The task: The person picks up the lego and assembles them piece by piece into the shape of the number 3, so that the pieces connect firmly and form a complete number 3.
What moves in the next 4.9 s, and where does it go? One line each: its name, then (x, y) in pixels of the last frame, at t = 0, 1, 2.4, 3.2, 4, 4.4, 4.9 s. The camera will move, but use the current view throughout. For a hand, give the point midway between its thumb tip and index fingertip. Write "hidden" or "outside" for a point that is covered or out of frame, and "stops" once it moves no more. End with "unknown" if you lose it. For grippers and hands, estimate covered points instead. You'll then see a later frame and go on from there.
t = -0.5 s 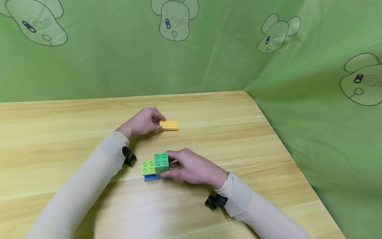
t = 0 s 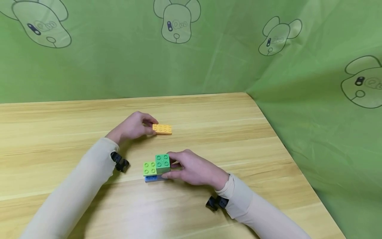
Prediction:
yellow flat lego plate: (162, 129) (149, 132) (143, 137) (142, 142) (145, 147) (149, 152) (151, 154)
left hand: (167, 128) (153, 133) (146, 138) (145, 143) (148, 148) (151, 153) (152, 155)

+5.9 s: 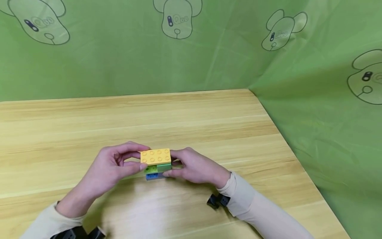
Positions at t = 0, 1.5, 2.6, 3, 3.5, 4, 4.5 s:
yellow flat lego plate: (156, 157) (156, 159) (157, 157) (158, 132) (157, 126) stops
green and blue lego stack: (158, 171) (157, 173) (157, 172) (162, 159) (165, 146) stops
left hand: (158, 158) (159, 160) (159, 166) (160, 152) (161, 142) stops
right hand: (170, 166) (170, 159) (172, 156) (175, 134) (178, 128) stops

